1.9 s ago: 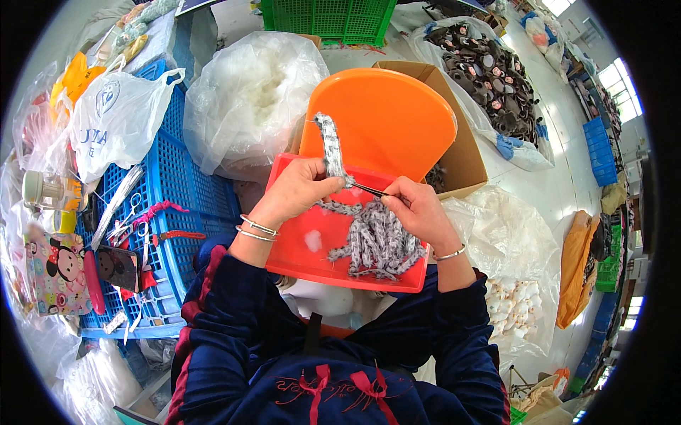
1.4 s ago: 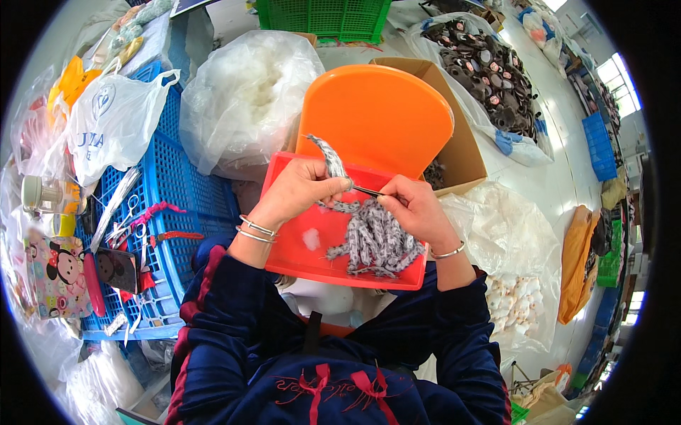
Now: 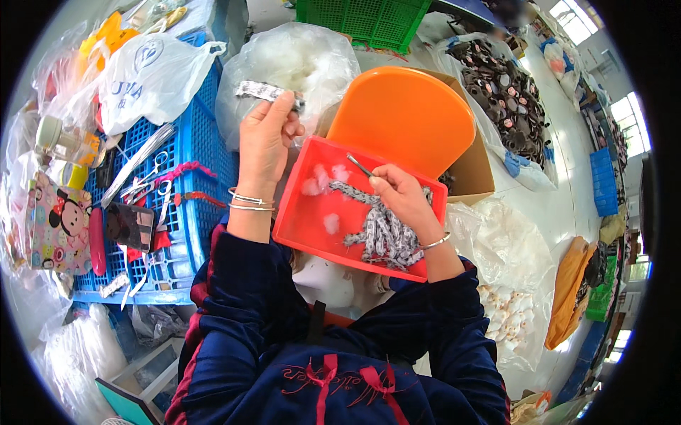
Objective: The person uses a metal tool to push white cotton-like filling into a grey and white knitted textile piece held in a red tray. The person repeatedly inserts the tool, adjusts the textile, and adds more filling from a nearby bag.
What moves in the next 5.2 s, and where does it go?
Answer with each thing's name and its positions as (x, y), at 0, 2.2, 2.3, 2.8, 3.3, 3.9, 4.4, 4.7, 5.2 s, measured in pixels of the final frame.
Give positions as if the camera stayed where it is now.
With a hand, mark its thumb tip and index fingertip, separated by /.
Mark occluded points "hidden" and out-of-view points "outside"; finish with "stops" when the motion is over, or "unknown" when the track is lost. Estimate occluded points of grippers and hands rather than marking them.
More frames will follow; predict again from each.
metal tweezers: (361, 167) (413, 176) (373, 179) (377, 182) (377, 172) (371, 179) (388, 185) (391, 187) (393, 190)
grey and white textile piece: (268, 95) (324, 129) (319, 130) (303, 125) (311, 122) (317, 124) (335, 129) (336, 130) (344, 133)
tuft of white filling: (325, 177) (351, 189) (351, 184) (344, 191) (339, 183) (352, 176) (374, 177) stops
left hand: (289, 97)/(302, 101) (335, 132)/(343, 150) (332, 132)/(342, 147) (313, 125)/(326, 134) (320, 123)/(335, 133) (329, 126)/(343, 138) (356, 145)/(364, 157) (360, 148)/(369, 158) (368, 158)/(368, 175)
right hand: (373, 181)/(371, 182) (367, 204)/(378, 187) (343, 194)/(355, 175) (350, 194)/(349, 191) (378, 195)/(379, 189) (381, 199)/(386, 198) (398, 204)/(401, 204) stops

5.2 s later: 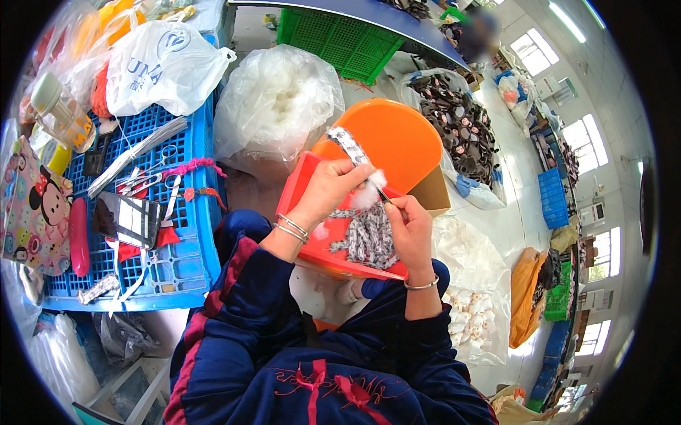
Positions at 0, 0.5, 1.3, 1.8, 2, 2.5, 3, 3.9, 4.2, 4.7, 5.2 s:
metal tweezers: (384, 197) (385, 193) (378, 191) (415, 172) (392, 163) (433, 160) (472, 184) (511, 178) (486, 160) (342, 196) (380, 196)
grey and white textile piece: (350, 148) (357, 159) (363, 174) (367, 180) (370, 183) (391, 181) (425, 186) (473, 175) hidden hidden hidden
grey and white textile piece: (344, 214) (344, 214) (344, 214) (344, 214) (344, 214) (344, 214) (344, 214) (344, 214) (344, 214) (336, 215) (367, 199)
tuft of white filling: (368, 190) (370, 196) (366, 200) (358, 210) hidden hidden hidden hidden hidden hidden hidden
left hand: (369, 168)/(366, 183) (366, 169)/(366, 181) (371, 181)/(373, 185) (374, 183)/(376, 196) (375, 192)/(376, 204) (379, 187)/(384, 194) (371, 180)/(372, 184) (367, 178)/(371, 176) (354, 162)/(359, 163) (347, 159)/(353, 162) (352, 170)/(352, 177)
right hand: (389, 206)/(389, 207) (388, 199)/(387, 200) (375, 197)/(373, 198) (394, 186)/(391, 191) (376, 176)/(371, 179) (411, 165)/(409, 169) (455, 175)/(452, 185) (495, 169)/(490, 177) (472, 161)/(471, 174) (345, 206)/(352, 202) (371, 211)/(374, 216)

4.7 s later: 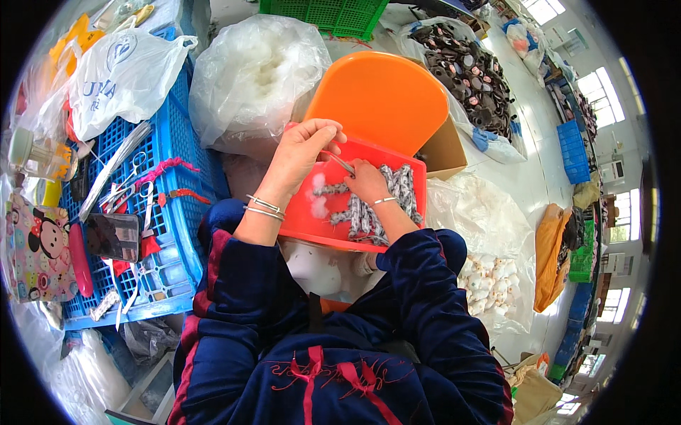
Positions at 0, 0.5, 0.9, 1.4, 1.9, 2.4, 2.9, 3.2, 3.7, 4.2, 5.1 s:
metal tweezers: (343, 165) (382, 162) (431, 174) (429, 167) (393, 171) (396, 181) (397, 181) (398, 181) (401, 184) (402, 189) (387, 183)
grey and white textile piece: (334, 189) (358, 175) (390, 192) (375, 182) (331, 159) (337, 162) (336, 161) (338, 160) (343, 165) (348, 168) (339, 163)
left hand: (330, 128)/(340, 130) (339, 139)/(342, 147) (372, 183)/(375, 161) (385, 186)/(390, 189) (367, 155)/(375, 166) (369, 156)/(375, 168) (368, 156)/(377, 168) (369, 160)/(375, 170) (373, 168)/(378, 171) (376, 172)/(372, 184) (369, 165)/(372, 177)
right hand: (348, 176)/(355, 169) (373, 180)/(378, 186) (410, 187)/(411, 194) (401, 176)/(399, 179) (412, 190)/(408, 187) (410, 198)/(411, 191) (411, 198)/(412, 194) (411, 198)/(414, 194) (416, 199)/(419, 195) (417, 204)/(420, 200) (399, 199)/(401, 198)

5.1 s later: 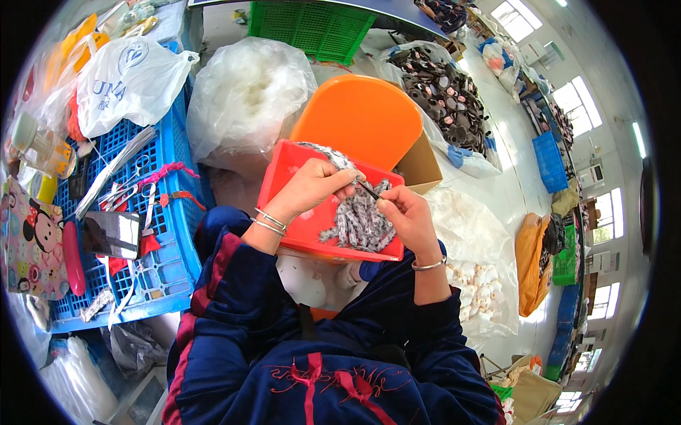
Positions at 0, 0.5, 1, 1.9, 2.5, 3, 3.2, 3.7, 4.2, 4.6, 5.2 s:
metal tweezers: (369, 190) (365, 187) (360, 179) (354, 172) (346, 167) (326, 214) (337, 180) (352, 171) (363, 174) (361, 174) (358, 175)
grey and white textile piece: (335, 157) (348, 155) (345, 147) (330, 132) (316, 127) (268, 108) (271, 109) (294, 119) (308, 127) (333, 141) (328, 144)
tuft of white filling: hidden hidden hidden hidden (300, 210) (310, 209) (323, 173) (336, 160) (347, 155) (356, 170) (350, 167)
left hand: (353, 173)/(355, 185) (352, 165)/(351, 179) (350, 162)/(353, 172) (343, 154)/(349, 161) (328, 142)/(331, 148) (287, 114)/(295, 119) (289, 115)/(297, 121) (311, 128)/(315, 141) (328, 140)/(327, 157) (349, 160)/(350, 174) (344, 154)/(344, 164)
right hand: (380, 203)/(382, 202) (372, 201)/(372, 201) (363, 191)/(362, 191) (362, 186)/(360, 187) (352, 178)/(350, 178) (332, 214)/(337, 212) (344, 188)/(350, 188) (359, 179)/(361, 180) (369, 183)/(371, 184) (358, 178)/(357, 180) (359, 177)/(358, 180)

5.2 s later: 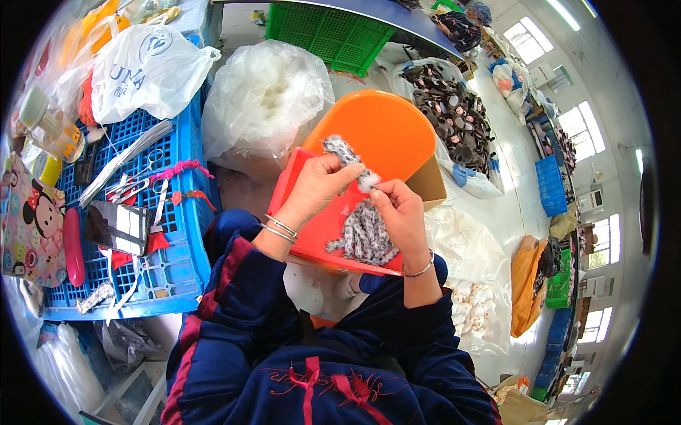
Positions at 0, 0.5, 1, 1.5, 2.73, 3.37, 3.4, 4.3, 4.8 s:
metal tweezers: (373, 190) (380, 179) (386, 168) (392, 157) (340, 194) (352, 181) (352, 180) (350, 177) (416, 169)
grey and white textile piece: (347, 157) (363, 182) (358, 175) (362, 181) (278, 111) (321, 136) (321, 135) (330, 138) (349, 148)
tuft of white filling: (368, 183) (375, 195) hidden hidden hidden hidden hidden hidden hidden
tuft of white filling: hidden hidden hidden hidden (325, 188) (335, 164) (337, 163) hidden hidden
left hand: (362, 169)/(361, 178) (359, 167)/(362, 175) (360, 171)/(358, 183) (367, 187)/(369, 200) (287, 114)/(301, 121) (327, 141)/(341, 154) (328, 142)/(342, 155) (338, 148)/(350, 164) (353, 163)/(362, 178)
right hand: (375, 193)/(373, 195) (379, 199)/(380, 199) (367, 192)/(364, 197) (380, 176)/(373, 177) (345, 199)/(351, 196) (360, 194)/(360, 195) (360, 193)/(360, 195) (353, 187)/(350, 192) (390, 179)/(383, 189)

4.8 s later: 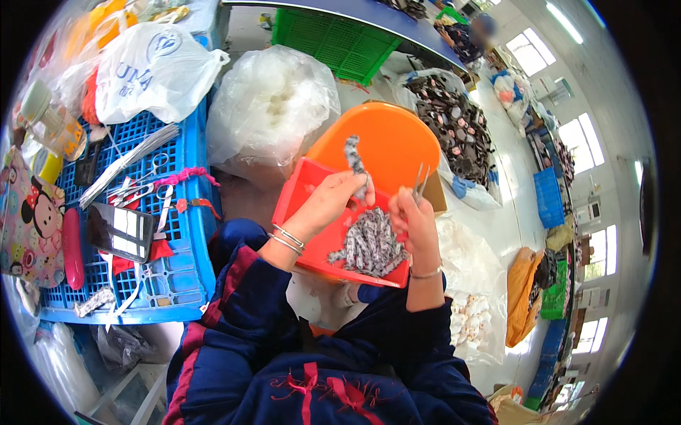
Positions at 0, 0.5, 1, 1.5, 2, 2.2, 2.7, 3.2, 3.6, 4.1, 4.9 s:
metal tweezers: (420, 184) (399, 168) (423, 168) (442, 178) (497, 171) (420, 181) (381, 195) (374, 202) (368, 208) (376, 197) (404, 179)
grey and white textile piece: (355, 161) (379, 186) (393, 178) (403, 189) hidden hidden hidden hidden hidden hidden hidden
large wad of white filling: hidden hidden hidden hidden hidden hidden hidden hidden hidden (245, 96) (304, 202)
left hand: (359, 177)/(368, 192) (373, 199)/(378, 218) (378, 203)/(373, 223) (377, 199)/(379, 204) (346, 165)/(353, 166) (343, 173)/(346, 176) (262, 112)/(257, 113) (251, 127)/(243, 100) (244, 151)/(238, 138) (257, 78)/(262, 78) (339, 203)/(328, 199)
right hand: (395, 193)/(388, 203) (373, 183)/(369, 193) (403, 164)/(393, 173) (421, 175)/(415, 184) (481, 170)/(477, 178) (413, 187)/(411, 194) (377, 202)/(381, 206) (370, 208)/(375, 210) (366, 213)/(370, 213) (374, 204)/(379, 208) (408, 187)/(397, 198)

